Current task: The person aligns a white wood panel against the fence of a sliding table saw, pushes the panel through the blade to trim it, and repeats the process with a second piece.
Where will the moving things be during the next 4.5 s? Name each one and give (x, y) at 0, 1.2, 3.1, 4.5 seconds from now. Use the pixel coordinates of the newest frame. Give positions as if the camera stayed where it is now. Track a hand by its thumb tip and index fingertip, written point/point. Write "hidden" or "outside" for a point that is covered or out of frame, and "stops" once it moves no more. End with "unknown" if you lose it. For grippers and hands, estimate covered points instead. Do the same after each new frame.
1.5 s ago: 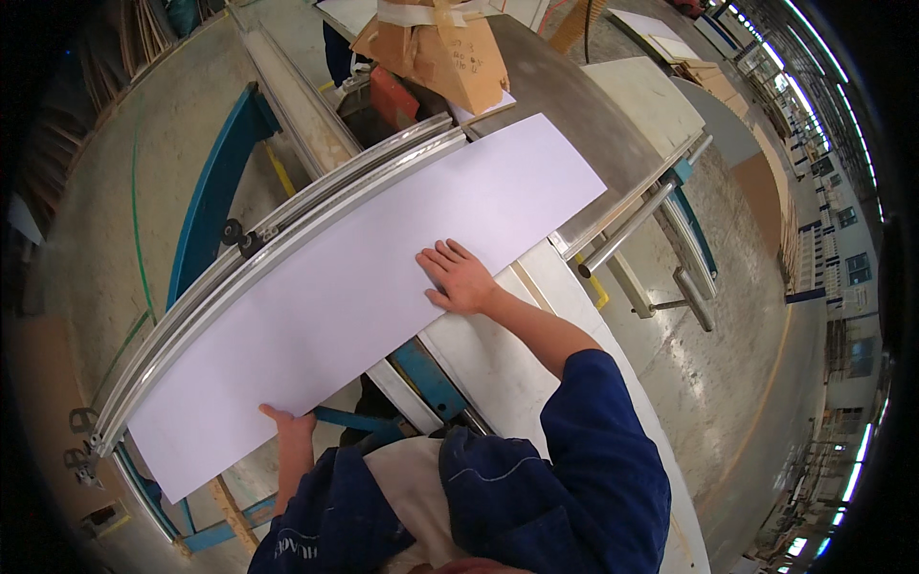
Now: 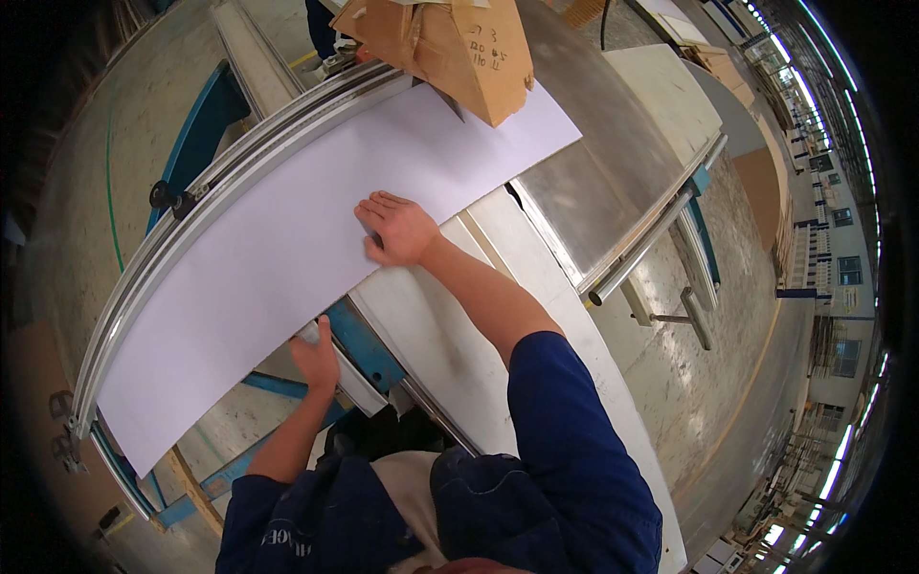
white laminated wood panel: hidden (274, 250) (325, 259) (331, 236)
saw's sliding table with fence: (395, 309) (391, 287) (407, 367) (399, 337)
left hand: (323, 317)/(299, 314) (318, 291)/(308, 303) (197, 393)/(210, 371) (329, 340)/(297, 335)

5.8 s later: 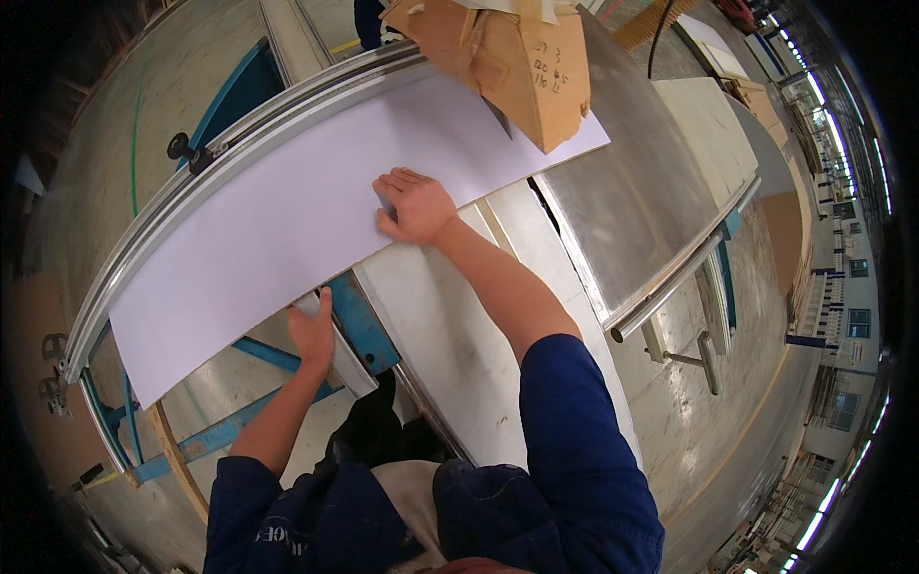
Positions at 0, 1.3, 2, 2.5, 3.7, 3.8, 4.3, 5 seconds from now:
white laminated wood panel: (319, 208) (270, 212) (259, 230) (232, 281) (249, 267) (253, 282) (273, 349) (293, 382)
saw's sliding table with fence: (402, 294) (392, 270) (396, 306) (389, 386) (391, 408) stops
left hand: (326, 289)/(302, 290) (315, 277)/(305, 295) (288, 364)/(275, 343) (188, 393)/(185, 356) (180, 400)/(171, 361) (191, 399)/(178, 360) (155, 440)/(152, 409) (110, 383)/(87, 361)
right hand: (384, 211)/(381, 186) (376, 195)/(368, 158) (377, 221)/(364, 178) (386, 273)/(372, 224) (320, 329)/(302, 305) (327, 353)/(311, 332) (309, 425)/(304, 412) (217, 532)/(202, 523)

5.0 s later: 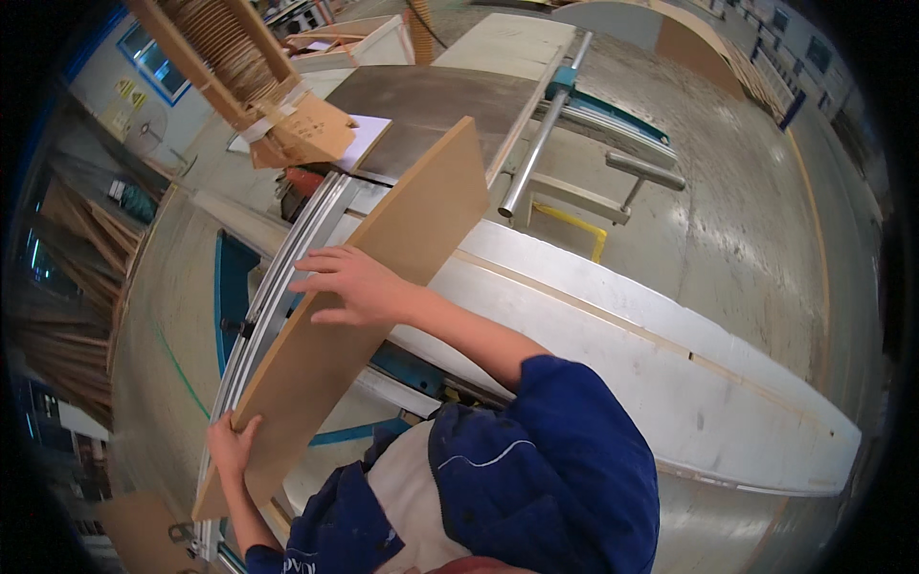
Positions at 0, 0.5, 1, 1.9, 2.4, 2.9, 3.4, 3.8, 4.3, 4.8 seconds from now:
white laminated wood panel: (352, 309) (341, 324) (347, 331) (364, 385) (349, 333) (347, 314) (346, 299) (348, 290) (345, 286) (343, 280)
saw's sliding table with fence: (452, 352) (452, 352) (452, 352) (452, 352) (452, 352) (452, 352) (428, 334) (427, 330) (429, 332) (420, 327)
left hand: (257, 421)/(237, 422) (257, 417)/(239, 419) (264, 429)/(244, 432) (329, 495)/(323, 466) (350, 425)/(345, 395) (339, 430)/(335, 398) (346, 404)/(343, 371) (355, 397)/(348, 366) (386, 378)/(386, 392) (379, 373)/(378, 385)
right hand: (313, 324)/(304, 292) (591, 557)/outside (545, 566)/outside (424, 349)/(404, 347) (419, 313)/(398, 296) (378, 332)/(364, 305) (385, 295)/(370, 271) (389, 291)/(370, 269) (384, 288)/(366, 269) (377, 284)/(362, 268)

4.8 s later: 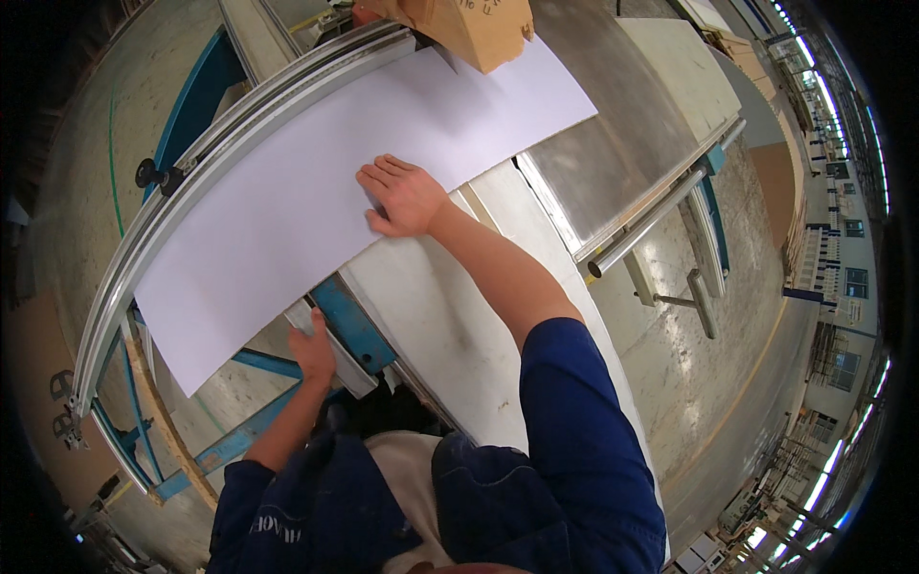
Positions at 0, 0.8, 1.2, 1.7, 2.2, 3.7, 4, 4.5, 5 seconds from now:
white laminated wood panel: (330, 179) (317, 181) (303, 183) (287, 192) (285, 193) (345, 205) (342, 216) (394, 320) (457, 365)
saw's sliding table with fence: (395, 294) (391, 272) (385, 263) (386, 254) (395, 257) (473, 302) (476, 315) (513, 397) (513, 397)
left hand: (316, 310)/(306, 313) (315, 292)/(311, 306) (315, 281)/(313, 294) (319, 269)/(315, 289) (327, 270)/(318, 281) (217, 320)/(207, 319) (219, 326)/(233, 325) (347, 446)/(363, 437) (374, 447)/(354, 434)
right hand: (372, 213)/(365, 178) (368, 191)/(359, 158) (366, 181)/(358, 152) (366, 174)/(358, 142) (369, 220)/(375, 171) (482, 447)/(504, 429) (488, 468)/(507, 451) (481, 484)/(492, 468) (452, 494)/(453, 477)

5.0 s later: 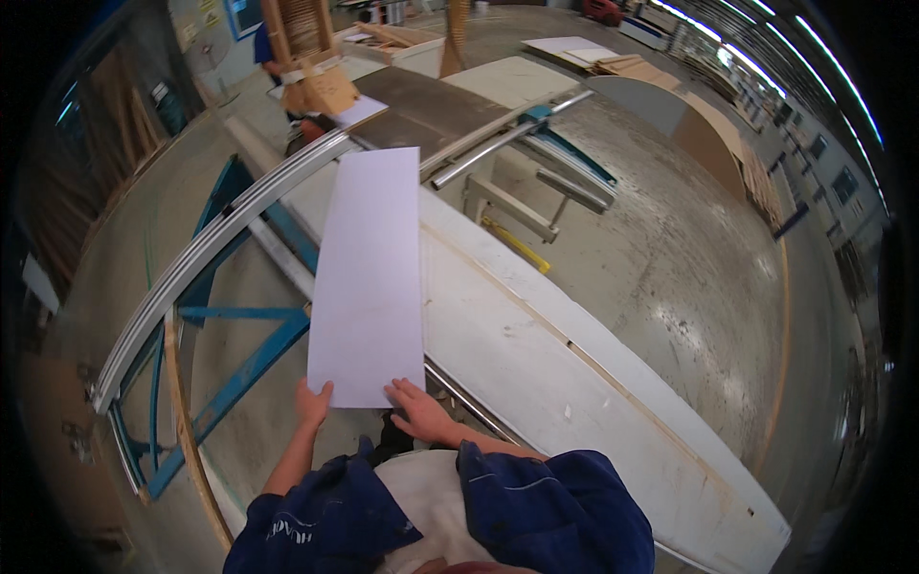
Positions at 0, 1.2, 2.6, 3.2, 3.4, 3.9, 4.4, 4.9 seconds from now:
white laminated wood panel: (369, 273) (444, 274) (431, 214) (419, 203) (407, 199) (406, 192) (388, 184) (364, 176)
saw's sliding table with fence: (438, 309) (438, 309) (369, 240) (374, 253) (376, 267) (375, 254) (364, 242) (345, 232)
left hand: (327, 381)/(314, 377) (432, 311)/(402, 288) (421, 263)/(401, 241) (367, 289)/(347, 292) (370, 302)/(362, 320) (356, 281)/(349, 302) (346, 260)/(341, 282) (332, 250)/(328, 272)
right hand: (395, 417)/(388, 387) (466, 411)/(486, 361) (482, 324)/(478, 290) (464, 299)/(459, 272) (452, 288)/(447, 263) (428, 266)/(424, 246) (411, 247)/(407, 230) (392, 232)/(387, 217)

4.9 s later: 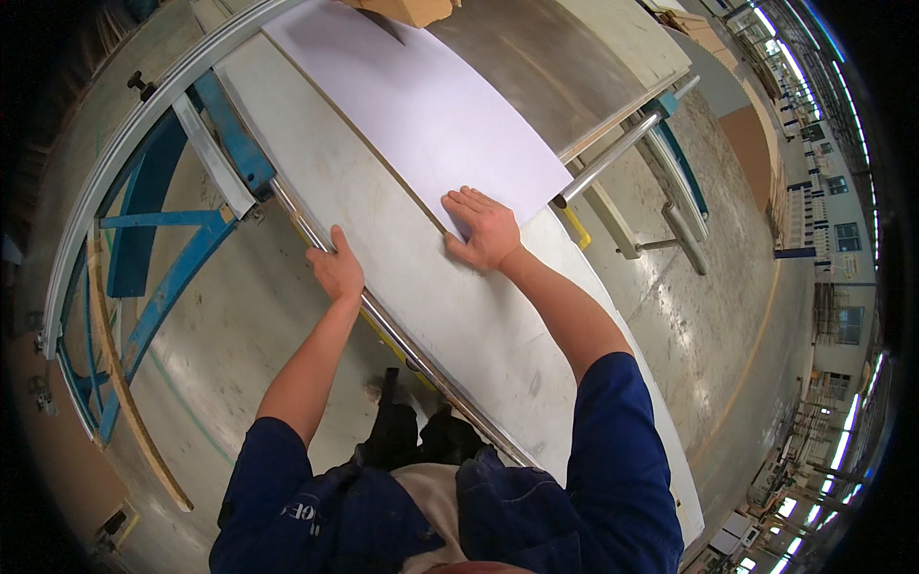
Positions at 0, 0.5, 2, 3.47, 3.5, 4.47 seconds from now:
white laminated wood panel: (416, 103) (396, 82) (336, 11) (319, 16) (317, 16) (275, 48)
saw's sliding table with fence: (366, 208) (343, 174) (302, 95) (297, 95) (295, 95) (246, 95)
left hand: (336, 226)/(325, 251) (310, 184)/(299, 212) (252, 107)/(265, 121) (247, 105)/(256, 121) (248, 106)/(257, 122) (250, 125)/(260, 141)
right hand: (454, 232)/(448, 199) (418, 187)/(415, 155) (347, 86)/(349, 63) (358, 96)/(385, 85) (354, 97)/(382, 87) (287, 162)/(307, 105)

